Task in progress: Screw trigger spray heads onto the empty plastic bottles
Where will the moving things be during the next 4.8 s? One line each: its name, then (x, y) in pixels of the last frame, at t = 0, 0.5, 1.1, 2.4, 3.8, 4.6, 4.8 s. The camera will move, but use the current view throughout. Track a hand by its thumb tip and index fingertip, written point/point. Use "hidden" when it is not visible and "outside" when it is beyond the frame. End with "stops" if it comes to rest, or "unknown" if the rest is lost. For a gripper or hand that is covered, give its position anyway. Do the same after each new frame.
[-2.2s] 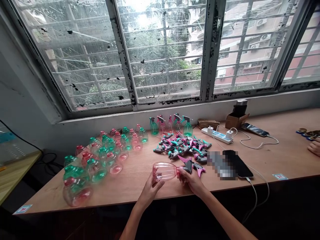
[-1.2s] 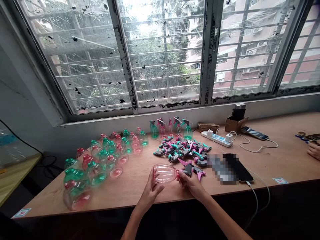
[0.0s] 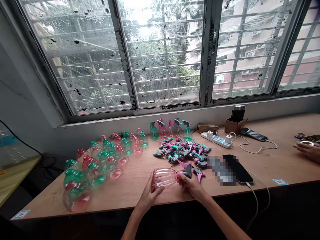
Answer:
clear pink plastic bottle: (166, 177) (165, 176) (165, 177) (164, 177) (163, 174) stops
pink and grey trigger spray head: (190, 171) (190, 171) (190, 172) (190, 172) (191, 173) (200, 173) (200, 173)
left hand: (162, 185)/(156, 168) (161, 184)/(155, 169) (162, 185)/(155, 168) (164, 187)/(155, 168) (157, 179)/(154, 169) stops
right hand: (179, 173)/(179, 178) (179, 173)/(179, 178) (179, 173)/(179, 179) (178, 173)/(178, 180) (179, 173)/(178, 177) (207, 165)/(206, 151) (206, 165)/(205, 152)

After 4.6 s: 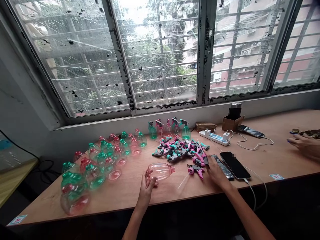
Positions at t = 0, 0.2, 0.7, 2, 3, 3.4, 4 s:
clear pink plastic bottle: (161, 171) (161, 172) (159, 171) (149, 166) (160, 170) (163, 173) (167, 173)
pink and grey trigger spray head: (203, 161) (203, 162) (190, 165) (194, 169) (192, 171) (188, 173) (189, 170)
left hand: (154, 177)/(149, 169) (155, 177)/(150, 168) (153, 176)/(150, 169) (144, 171)/(145, 169) (152, 174)/(152, 168) (158, 179)/(157, 170) (164, 184)/(159, 172)
right hand: (205, 163)/(203, 149) (204, 164)/(203, 150) (184, 167)/(181, 160) (183, 171)/(181, 170) (181, 174)/(178, 174) (179, 177)/(178, 179) (180, 173)/(181, 179)

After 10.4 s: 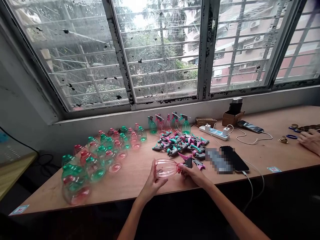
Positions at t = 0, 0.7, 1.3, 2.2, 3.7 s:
pink and grey trigger spray head: (187, 163) (188, 162) (189, 164) (185, 169) hidden
right hand: (179, 165)/(181, 168) (181, 164)/(183, 173) (182, 165)/(183, 175) (176, 174)/(180, 177) unknown

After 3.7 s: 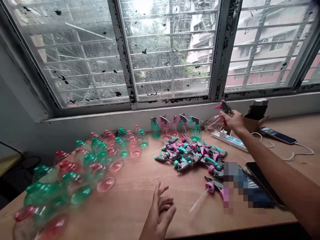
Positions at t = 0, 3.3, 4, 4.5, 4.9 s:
clear pink plastic bottle: (103, 179) (103, 179) (103, 179) (103, 179) (114, 176)

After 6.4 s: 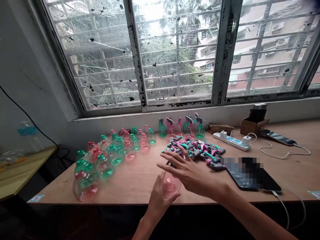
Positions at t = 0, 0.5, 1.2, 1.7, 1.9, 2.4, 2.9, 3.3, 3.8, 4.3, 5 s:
pink and grey trigger spray head: (175, 162) (186, 174) (201, 184) (203, 186) (199, 179) (198, 183) (194, 184) (196, 182) (200, 184) (200, 183) (199, 177)
clear pink plastic bottle: (170, 185) (173, 182) (178, 176) (179, 177) (176, 172) (173, 170) (170, 169) (169, 167) (173, 173) stops
left hand: (178, 192)/(168, 170) (179, 194)/(169, 170) (175, 190)/(166, 169) (172, 182)/(173, 173) (166, 170)/(168, 166) (164, 169)/(164, 163) (161, 166)/(162, 163) (159, 164)/(162, 163) (165, 168)/(165, 165) stops
right hand: (179, 171)/(158, 167) (189, 187)/(175, 170) (195, 175)/(194, 176) (195, 178)/(196, 179) (193, 175)/(194, 175) (197, 170)/(192, 168) (197, 179)/(188, 172) (198, 189)/(187, 171) (190, 184)/(191, 174) (190, 182)/(190, 180) (189, 181)/(189, 172)

